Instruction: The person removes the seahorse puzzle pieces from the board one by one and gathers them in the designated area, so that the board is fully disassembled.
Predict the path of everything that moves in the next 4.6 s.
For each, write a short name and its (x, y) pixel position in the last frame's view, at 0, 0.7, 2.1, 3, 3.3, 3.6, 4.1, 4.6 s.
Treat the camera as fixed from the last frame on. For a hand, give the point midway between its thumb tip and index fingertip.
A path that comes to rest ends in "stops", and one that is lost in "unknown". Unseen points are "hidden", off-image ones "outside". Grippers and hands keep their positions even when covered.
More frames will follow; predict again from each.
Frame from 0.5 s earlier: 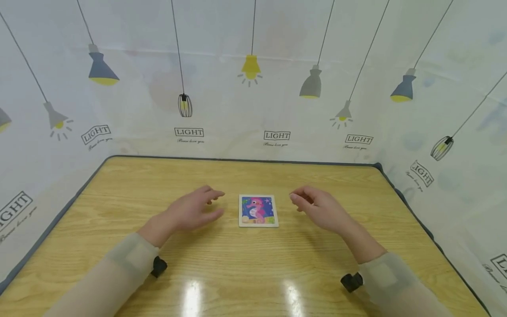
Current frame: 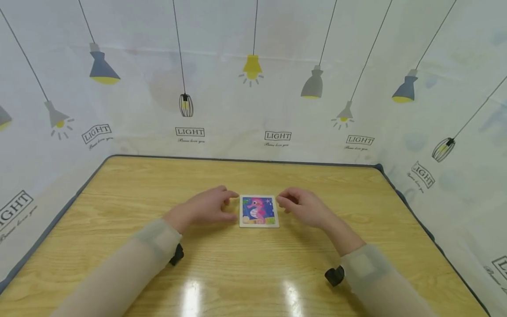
right hand: (277, 198) (258, 197) (247, 197) stops

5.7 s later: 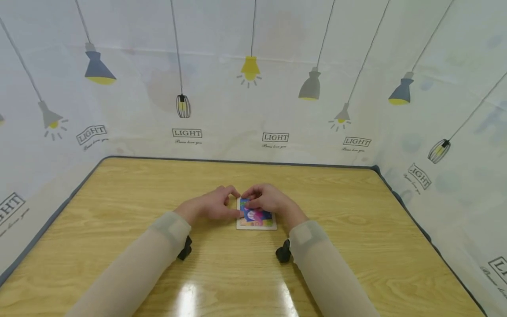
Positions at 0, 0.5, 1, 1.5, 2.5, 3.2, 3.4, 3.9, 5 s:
blue and green corner puzzle piece: (245, 203) (245, 202) (245, 202) (246, 201) (247, 200) (247, 200) (247, 200) (250, 194) (273, 190)
right hand: (246, 199) (246, 199) (247, 199) (247, 198) (247, 198) (248, 198) (248, 197) (250, 191) (271, 188)

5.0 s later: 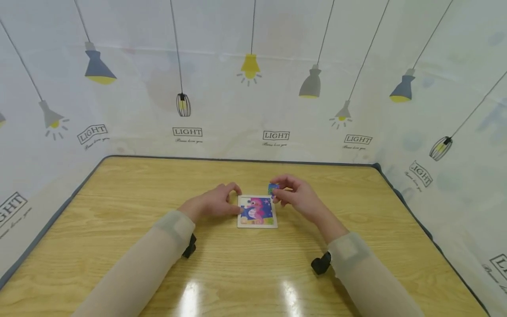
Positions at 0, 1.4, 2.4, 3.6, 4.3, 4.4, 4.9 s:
blue and green corner puzzle piece: (273, 188) (291, 187) (290, 181) (287, 180) stops
right hand: (272, 186) (289, 186) (288, 180) stops

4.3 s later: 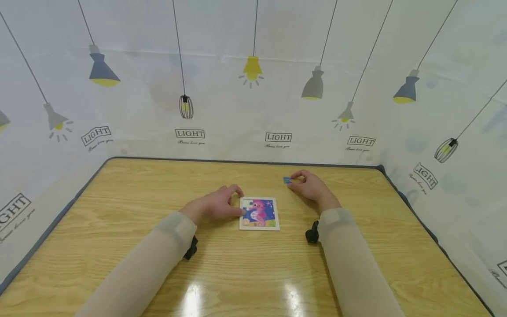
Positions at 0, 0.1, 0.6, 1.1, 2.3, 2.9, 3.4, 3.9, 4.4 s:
right hand: (289, 180) (289, 180) (289, 180) (290, 178) (265, 192) (257, 200) stops

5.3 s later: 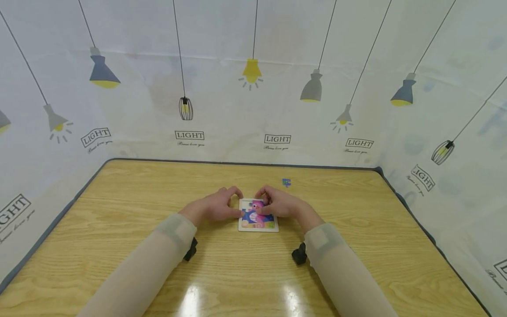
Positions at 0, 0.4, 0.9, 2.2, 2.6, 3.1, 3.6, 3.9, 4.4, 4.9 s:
pink seahorse head puzzle piece: (257, 205) (257, 204) (259, 203) (259, 199) (260, 198) (264, 190) (267, 191) (272, 194) (283, 194) (300, 194)
right hand: (257, 202) (257, 203) (258, 202) (261, 198) (261, 197) (265, 190) (267, 190) (272, 193) (283, 194) (299, 193)

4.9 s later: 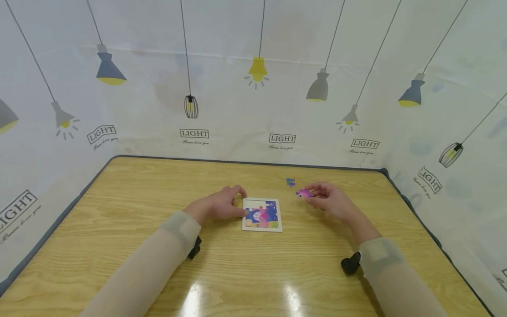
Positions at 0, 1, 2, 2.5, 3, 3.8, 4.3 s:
pink seahorse head puzzle piece: (304, 194) (309, 185) stops
right hand: (303, 193) (308, 182) stops

